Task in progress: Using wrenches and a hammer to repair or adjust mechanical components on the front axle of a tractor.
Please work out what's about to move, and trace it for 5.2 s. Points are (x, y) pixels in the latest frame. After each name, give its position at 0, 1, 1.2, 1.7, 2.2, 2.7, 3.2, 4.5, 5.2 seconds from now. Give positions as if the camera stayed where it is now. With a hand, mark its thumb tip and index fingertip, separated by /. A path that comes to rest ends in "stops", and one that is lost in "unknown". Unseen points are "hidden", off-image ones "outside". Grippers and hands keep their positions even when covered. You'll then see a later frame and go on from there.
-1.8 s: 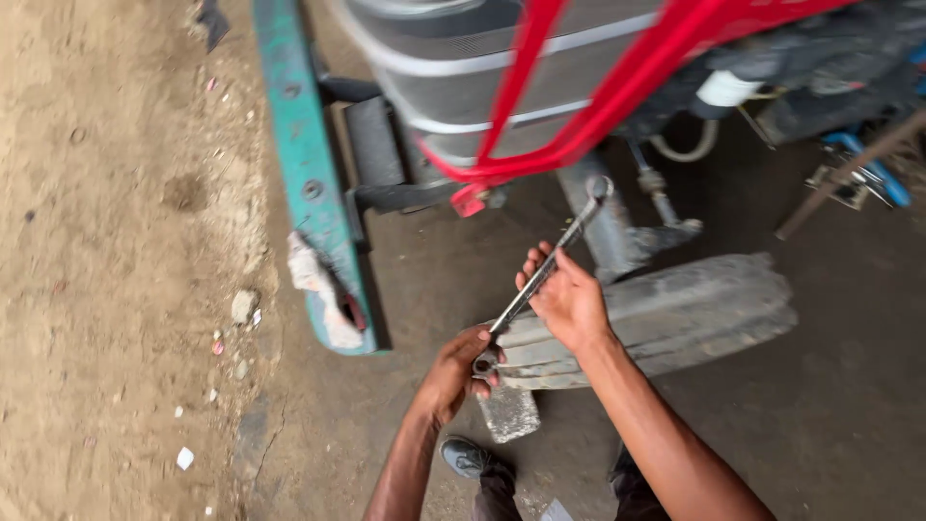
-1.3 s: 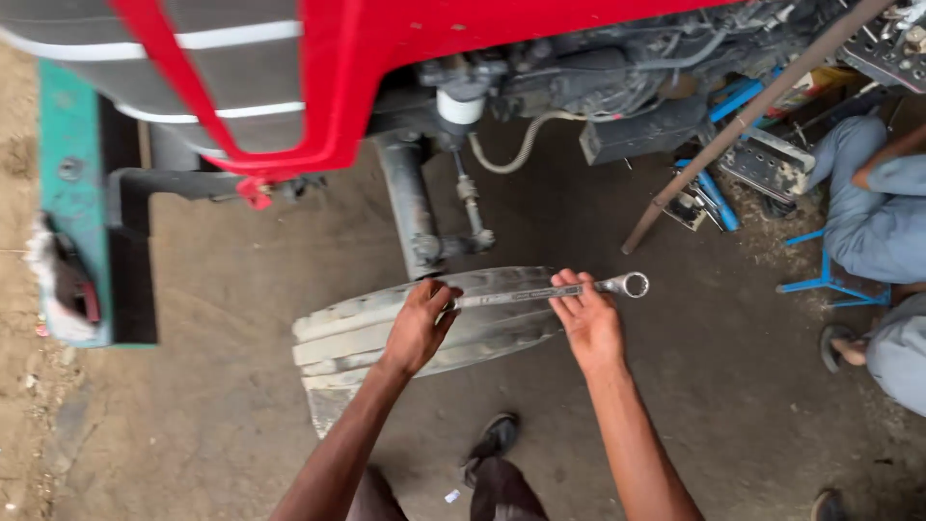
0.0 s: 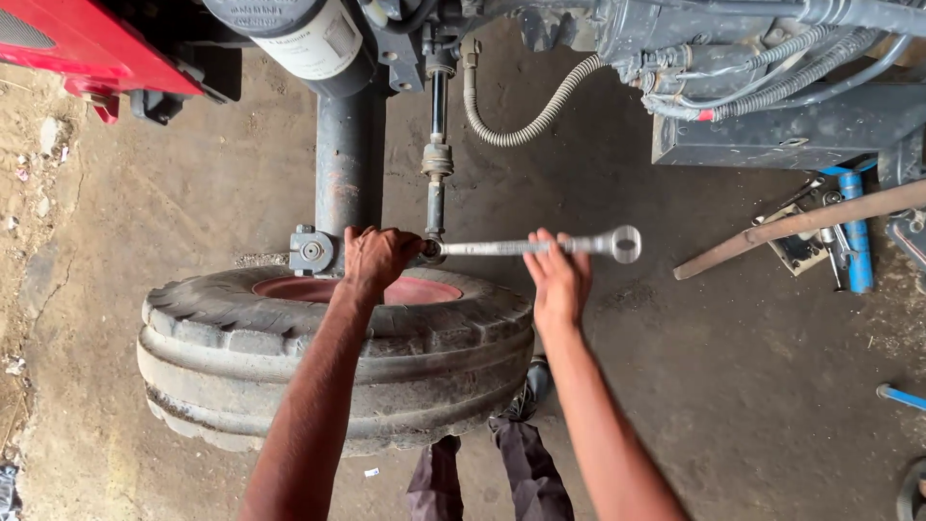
long steel ring spanner: (528, 247) (542, 239) (539, 245) (543, 243) (539, 233) (538, 225) (536, 208) (527, 267) (508, 293)
left hand: (425, 243)/(418, 249) (510, 256)/(488, 243) (510, 257)/(487, 250) (513, 260)/(487, 253) (509, 251)/(481, 246) (511, 240)/(482, 234) (511, 238)/(484, 233) (416, 235)/(416, 234) (418, 245)/(396, 250)
right hand: (555, 246)/(559, 235) (660, 250)/(647, 242) (657, 226)/(659, 221) (644, 259)/(646, 263) (693, 257)/(697, 250) (678, 192)/(683, 184) (645, 136)/(654, 123) (494, 255)/(520, 263) (452, 283)/(474, 279)

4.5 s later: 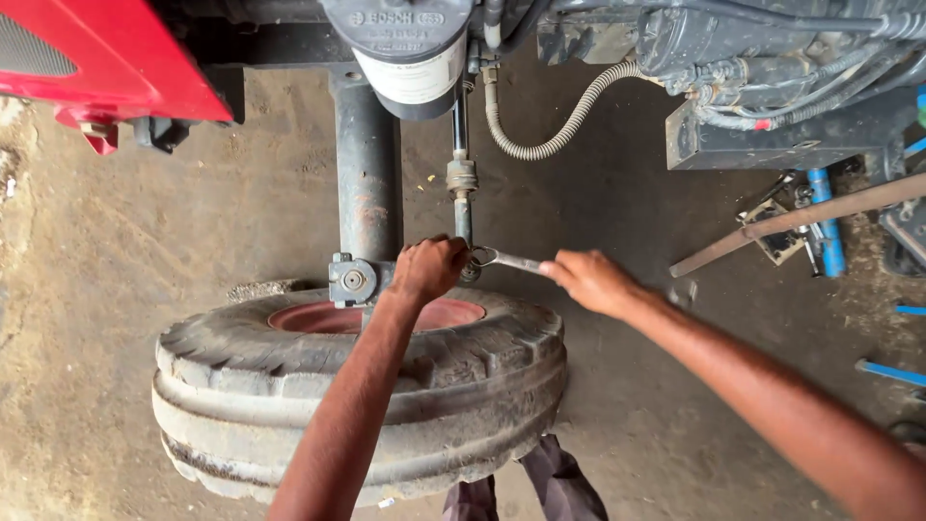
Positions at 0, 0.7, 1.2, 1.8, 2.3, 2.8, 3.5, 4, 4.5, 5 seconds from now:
long steel ring spanner: (576, 275) (560, 300) (567, 228) (534, 191) (563, 240) (494, 173) (536, 334) (489, 168) (561, 310) (533, 334)
left hand: (469, 252)/(466, 250) (467, 261)/(442, 268) (468, 258)/(447, 267) (465, 258)/(448, 264) (463, 256)/(442, 263) (461, 258)/(443, 263) (465, 258)/(446, 265) (468, 259)/(440, 267) (468, 254)/(446, 261) (464, 257)/(447, 261)
right hand: (545, 266)/(566, 271) (505, 295)/(523, 290) (502, 259)/(522, 248) (493, 256)/(509, 234) (482, 259)/(506, 261) (473, 258)/(478, 243) (472, 272)/(484, 290) (469, 259)/(471, 244) (488, 270)/(497, 286) (518, 321)/(519, 331)

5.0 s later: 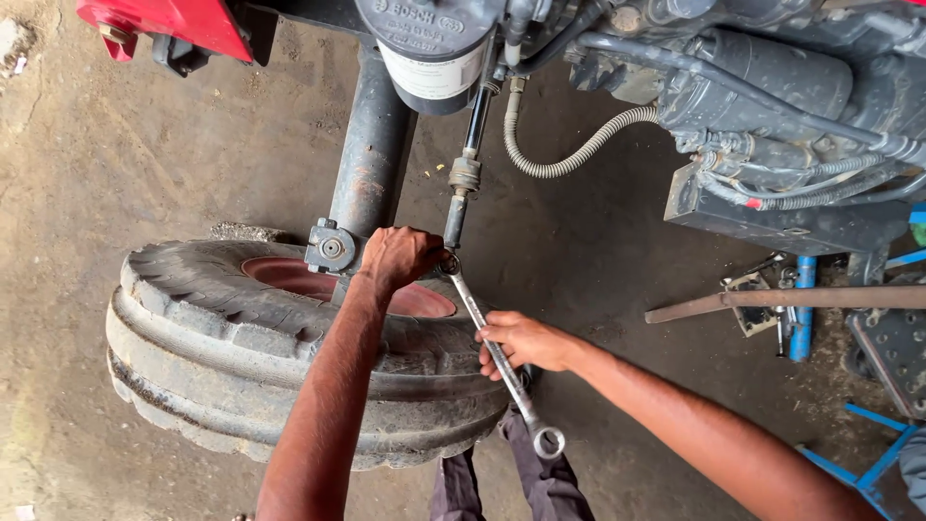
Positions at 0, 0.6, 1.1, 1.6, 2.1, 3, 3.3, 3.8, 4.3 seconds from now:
long steel ring spanner: (495, 347) (545, 214) (506, 339) (516, 201) (530, 324) (590, 262) (582, 335) (571, 324) (561, 326)
left hand: (448, 256)/(431, 256) (450, 248)/(445, 243) (444, 253)/(437, 250) (445, 260)/(442, 250) (452, 253)/(442, 250) (461, 268)/(445, 252) (457, 266)/(443, 264) (458, 274)/(450, 278) (464, 266)/(450, 269)
right hand: (483, 332)/(483, 341) (529, 228)/(525, 225) (497, 323)/(495, 331) (493, 224)/(486, 224) (499, 291)/(499, 303) (533, 255)/(555, 264) (547, 300)/(556, 323) (516, 299)/(527, 314) (521, 298)/(533, 309)

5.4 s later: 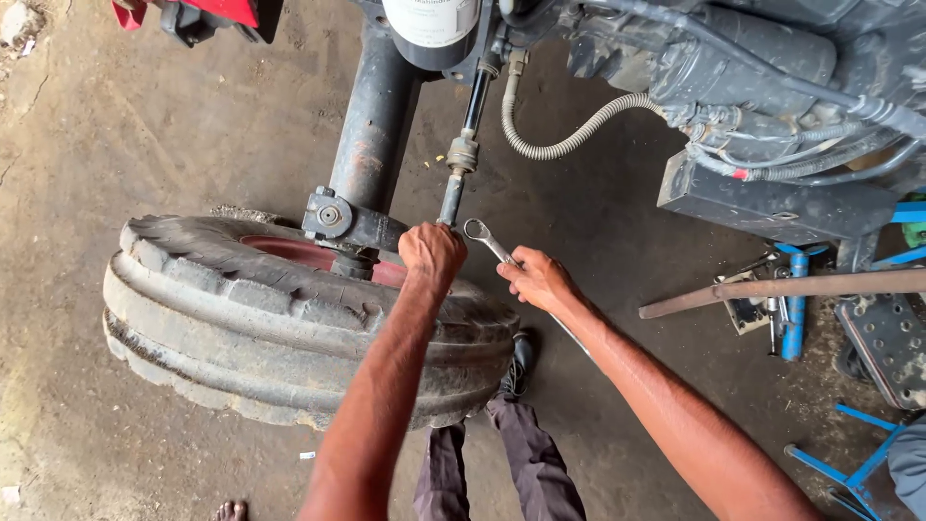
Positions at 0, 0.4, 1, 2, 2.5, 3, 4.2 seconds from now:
long steel ring spanner: (540, 289) (517, 301) (526, 199) (525, 264) (525, 183) (516, 263) (480, 159)
left hand: (453, 230)/(446, 246) (431, 209)/(422, 233) (445, 229)/(411, 227) stops
right hand: (499, 266)/(509, 276) (489, 289)/(490, 278) (493, 225)/(488, 215) (480, 269)/(484, 254) (489, 215)/(481, 202) (477, 269)/(483, 259) (470, 211)/(460, 207)

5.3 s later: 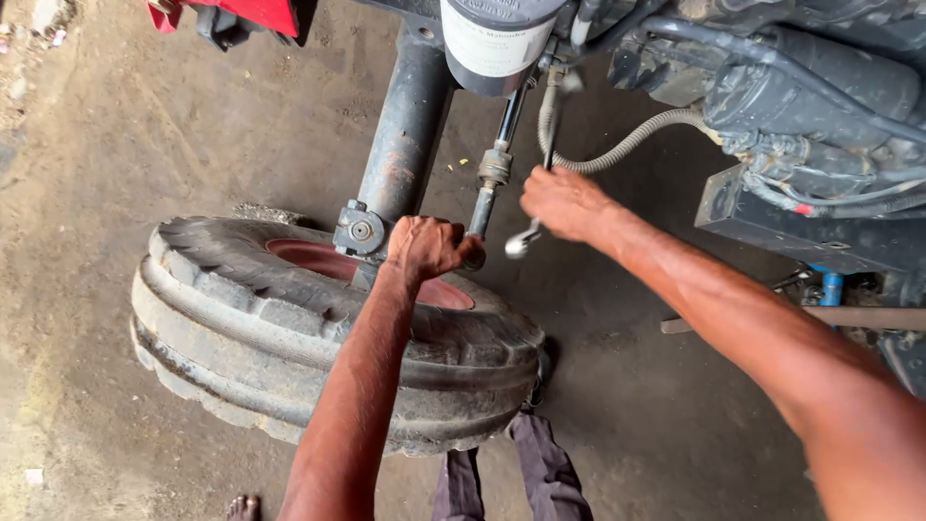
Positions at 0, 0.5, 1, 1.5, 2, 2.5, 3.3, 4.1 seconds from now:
long steel ring spanner: (547, 165) (452, 276) (387, 240) (408, 259) (407, 260) (408, 256) (435, 391) outside
left hand: (480, 237)/(449, 245) (481, 283)/(492, 260) (391, 220)/(397, 221) (408, 252)/(430, 246) (413, 256)/(428, 260) (415, 259)/(426, 263) (435, 380)/(454, 362) outside
right hand: (543, 212)/(538, 208) (431, 276)/(423, 266) (471, 251)/(491, 254) (470, 245)/(478, 241) (463, 257)/(481, 264) (475, 263)/(462, 249) (504, 433)/(447, 455) outside

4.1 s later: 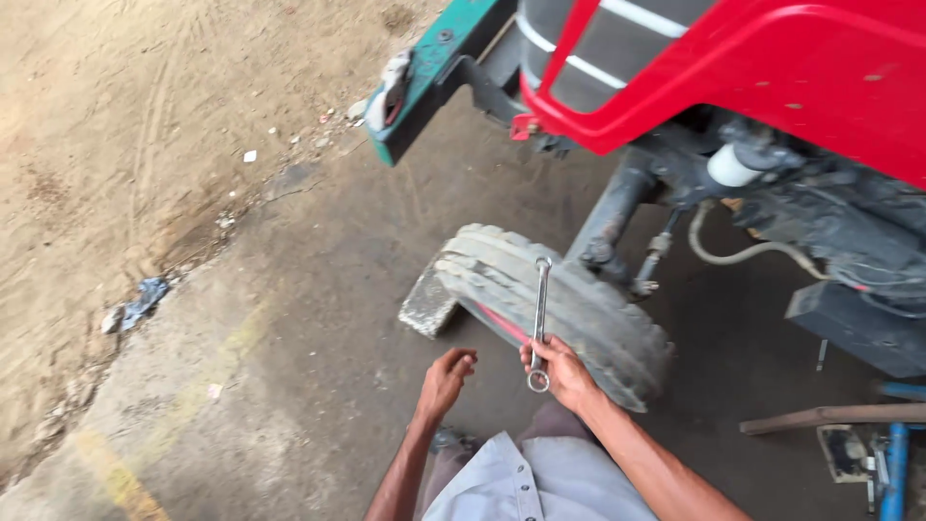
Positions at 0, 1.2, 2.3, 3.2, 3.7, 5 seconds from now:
long steel ring spanner: (540, 321) (376, 40) (400, 28) outside outside outside
crumpled white plastic bag: (388, 90) (389, 70) (401, 40) outside outside outside
red-handled pliers: (395, 107) hidden hidden outside outside outside
left hand: (469, 360)/(474, 355) (364, 85)/(372, 68) outside/(394, 7) outside outside outside
right hand: (535, 342)/(532, 343) (389, 85)/(401, 94) (403, 59)/(424, 61) outside outside outside

